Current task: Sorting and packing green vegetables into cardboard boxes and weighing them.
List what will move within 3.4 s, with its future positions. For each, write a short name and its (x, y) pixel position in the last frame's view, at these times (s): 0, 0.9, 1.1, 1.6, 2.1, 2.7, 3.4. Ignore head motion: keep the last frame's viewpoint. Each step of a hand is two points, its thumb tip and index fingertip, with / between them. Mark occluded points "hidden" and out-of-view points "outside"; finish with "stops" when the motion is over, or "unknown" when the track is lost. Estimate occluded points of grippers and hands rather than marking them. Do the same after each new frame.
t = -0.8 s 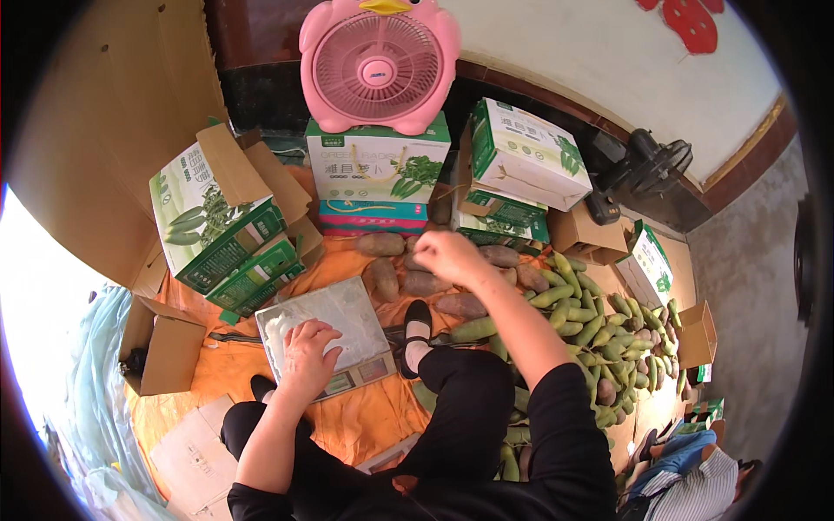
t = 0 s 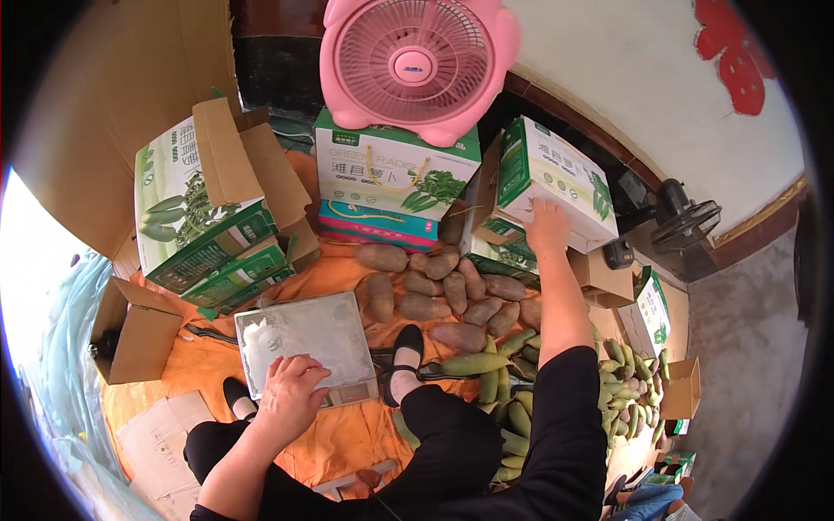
green and white cardboard radish box: (554, 182) (578, 205) (579, 216) (588, 213) (585, 212) (599, 260) (543, 340)
left hand: (325, 393)/(328, 377) (331, 400)/(334, 382) (326, 401)/(330, 383) (317, 398)/(319, 380) (315, 396)/(318, 380) (314, 404)/(317, 388) (291, 399)/(292, 383)
right hand: (528, 223)/(539, 201) (561, 265)/(573, 247) (580, 291)/(588, 281) (561, 209)/(578, 199) (558, 192)/(579, 185) (618, 250)/(616, 259) (652, 304)/(643, 324)

